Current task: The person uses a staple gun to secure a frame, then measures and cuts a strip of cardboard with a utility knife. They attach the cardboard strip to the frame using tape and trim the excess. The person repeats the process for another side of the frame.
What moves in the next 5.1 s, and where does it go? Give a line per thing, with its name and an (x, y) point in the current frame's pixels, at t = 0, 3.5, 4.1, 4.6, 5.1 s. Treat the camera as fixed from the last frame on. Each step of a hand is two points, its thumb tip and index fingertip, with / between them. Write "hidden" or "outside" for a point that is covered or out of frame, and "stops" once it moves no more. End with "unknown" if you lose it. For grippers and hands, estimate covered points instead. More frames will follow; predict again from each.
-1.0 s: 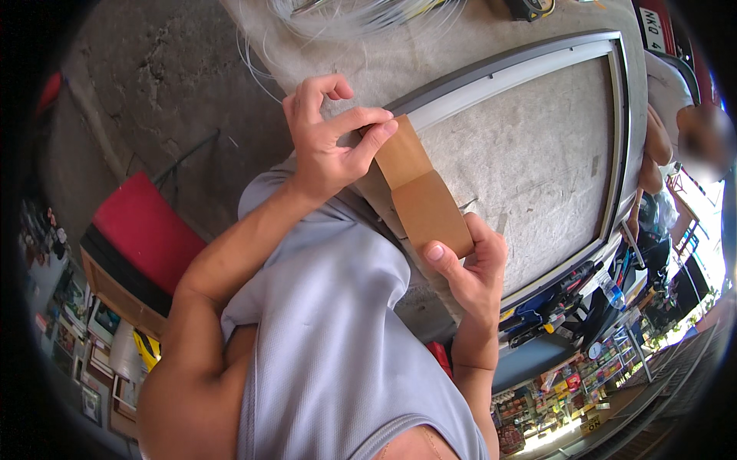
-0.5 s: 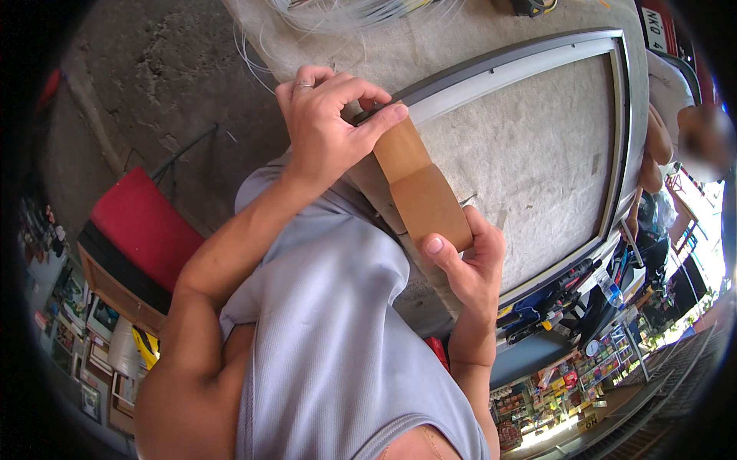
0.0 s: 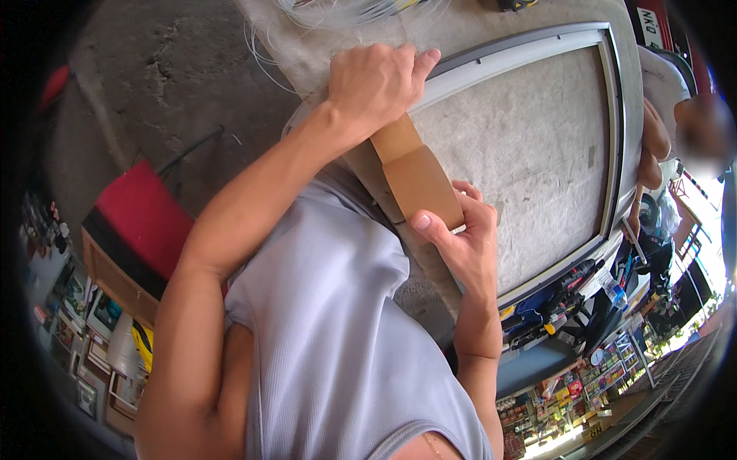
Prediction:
roll of brown tape: (424, 192) (488, 340) (489, 338) (490, 333) (490, 331)
long strip of brown tape: (395, 138) (438, 217) (436, 224) (435, 223) (416, 181)
left hand: (433, 58)/(399, 73) outside outside (399, 10)/(360, 4) (463, 287)/(498, 265)
right hand: (404, 224)/(421, 207) (477, 323)/(478, 320) (476, 322)/(478, 319) (478, 323)/(484, 317) (479, 321)/(490, 317)

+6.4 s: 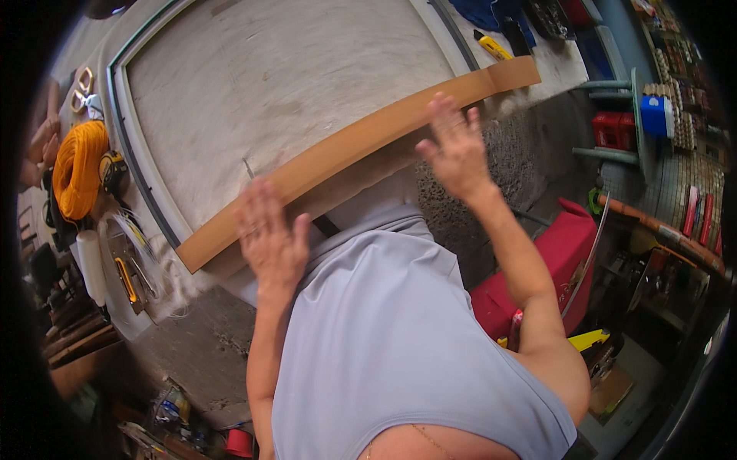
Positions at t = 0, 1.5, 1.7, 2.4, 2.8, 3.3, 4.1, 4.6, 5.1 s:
long strip of brown tape: (340, 149) (326, 164) (328, 165) (331, 157) (327, 157) (307, 170) (323, 164) (324, 157) (328, 158)
left hand: (298, 217)/(264, 183) (178, 258)/(173, 249) (176, 255)/(171, 248) (172, 249)/(167, 237) (178, 257)/(167, 237) (183, 253)/(172, 234) (195, 250)/(183, 232) stops
right hand: (419, 146)/(434, 101) (488, 79)/(486, 75) (485, 74)/(487, 73) (490, 99)/(491, 96) (477, 103)/(475, 98) (326, 198)/(336, 174) (219, 294)/(212, 262) (227, 297)/(215, 262) (469, 32)/(479, 25)

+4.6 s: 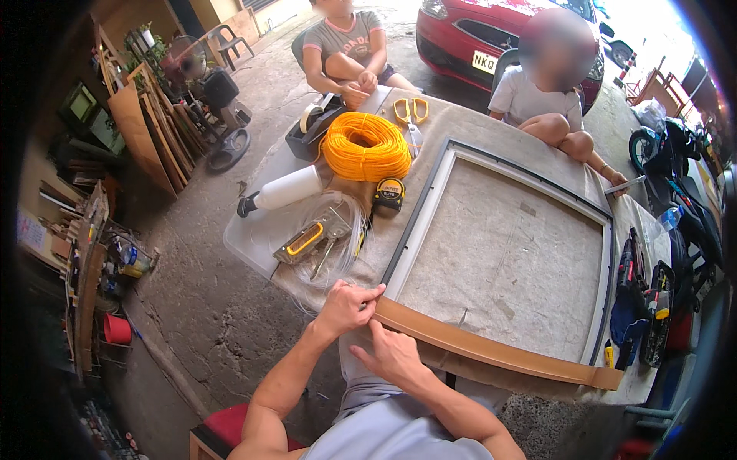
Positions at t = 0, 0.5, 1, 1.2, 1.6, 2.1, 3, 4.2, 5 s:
yellow utility knife: (609, 355) (608, 354) (608, 352) (608, 353) (619, 347) (634, 342) (587, 388) (582, 395) (578, 401)
left hand: (374, 304)/(384, 287) (373, 306)/(382, 290) (376, 298)/(377, 292) (377, 296)/(383, 282) (378, 294)/(385, 279) (380, 291)/(384, 279) (506, 350)/(519, 328) (583, 365)/(579, 362) (584, 365)/(579, 361)
right hand: (356, 348)/(376, 326) (606, 339)/(613, 337) (608, 364)/(620, 359) (607, 368)/(620, 361) (616, 357)/(624, 353) (640, 333)/(635, 329) (579, 398)/(591, 388) (576, 407)/(593, 391) (573, 413)/(588, 397)

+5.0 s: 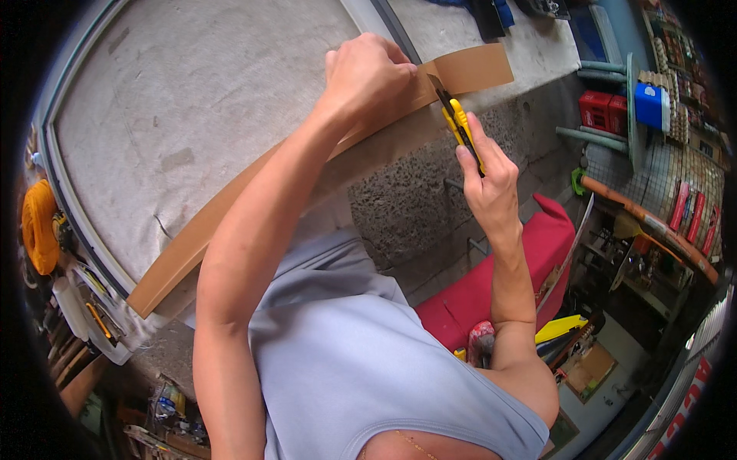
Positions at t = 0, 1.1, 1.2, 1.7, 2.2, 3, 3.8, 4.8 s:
roll of brown tape: (478, 68) (478, 68) (482, 73) (190, 24) (108, 177) stops
yellow utility knife: (459, 124) (531, 154) (521, 98) outside (448, 107) (461, 130) (167, 327) (159, 336)
left hand: (412, 70)/(402, 69) (430, 88)/(401, 77) (431, 90)/(399, 75) (414, 73)/(399, 50) (414, 71)/(398, 69) (418, 55)/(402, 49) (150, 272)/(152, 256) (152, 272)/(152, 262)
right hand: (464, 150)/(470, 113) (489, 145)/(502, 137) (481, 87)/(501, 91) outside (451, 127)/(450, 82) (467, 153)/(469, 107) (161, 349)/(159, 307) (148, 351)/(152, 308)

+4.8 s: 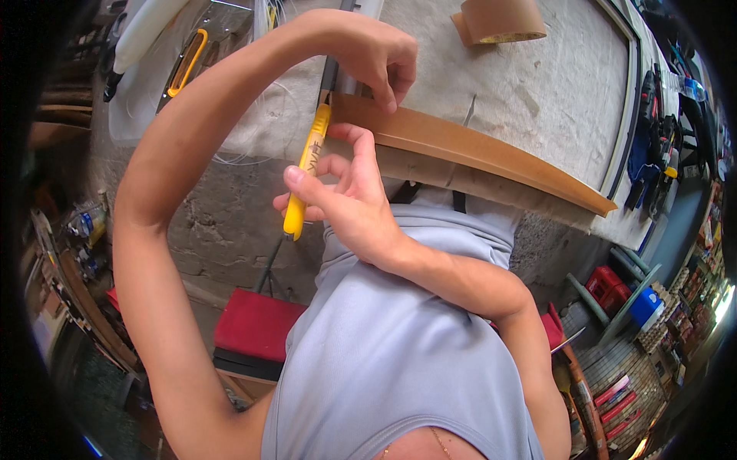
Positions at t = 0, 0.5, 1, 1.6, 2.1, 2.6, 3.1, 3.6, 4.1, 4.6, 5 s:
long strip of brown tape: (472, 148) (472, 148) (472, 148) (481, 156) (477, 159) (463, 155) (447, 149) (507, 167) (493, 166) stops
yellow utility knife: (309, 167) (315, 195) (588, 97) (581, 102) stops
left hand: (383, 109)/(383, 101) (385, 111)/(381, 98) (490, 144)/(488, 125) (484, 158)/(492, 150) (467, 164)/(482, 157) (447, 149)/(452, 145) (421, 138)/(421, 136) (380, 131)/(392, 127) (334, 120)/(350, 117) (318, 126)/(328, 118) (307, 145)/(321, 121)
right hand: (293, 169)/(326, 132) (308, 210)/(328, 165) (586, 117)/(596, 95) (504, 180)/(511, 164) (501, 180)/(508, 170) (485, 163)/(498, 150) (471, 158)/(475, 146) (441, 146)/(441, 135) (418, 149)/(417, 140) (411, 153)/(416, 136) (413, 150)/(412, 133)

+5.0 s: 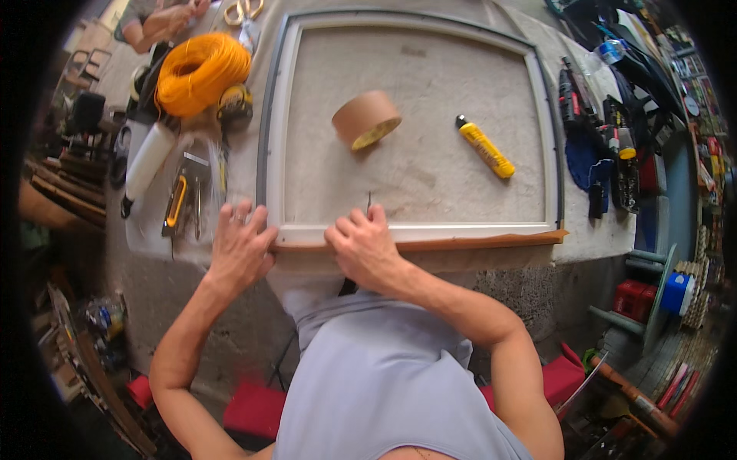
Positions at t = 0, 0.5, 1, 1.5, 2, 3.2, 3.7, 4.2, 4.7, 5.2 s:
long strip of brown tape: (420, 245) (418, 243) (458, 244) (397, 247) (418, 243) (435, 243) (441, 243) (442, 244) (423, 247) (412, 244)
left hand: (265, 258)/(269, 240) (353, 267)/(358, 212) (443, 252)/(449, 240) (462, 252)/(469, 233) (483, 246)/(489, 234) (516, 245)/(520, 233) (527, 248)/(532, 231) (524, 245)/(531, 233) (528, 248)/(531, 235) (531, 238)/(528, 232)
right hand: (341, 249)/(335, 236) (436, 256)/(440, 213) (471, 254)/(477, 244) (489, 248)/(496, 227) (501, 246)/(502, 234) (534, 245)/(535, 236) (545, 245)/(547, 229) (548, 247)/(550, 234) stops

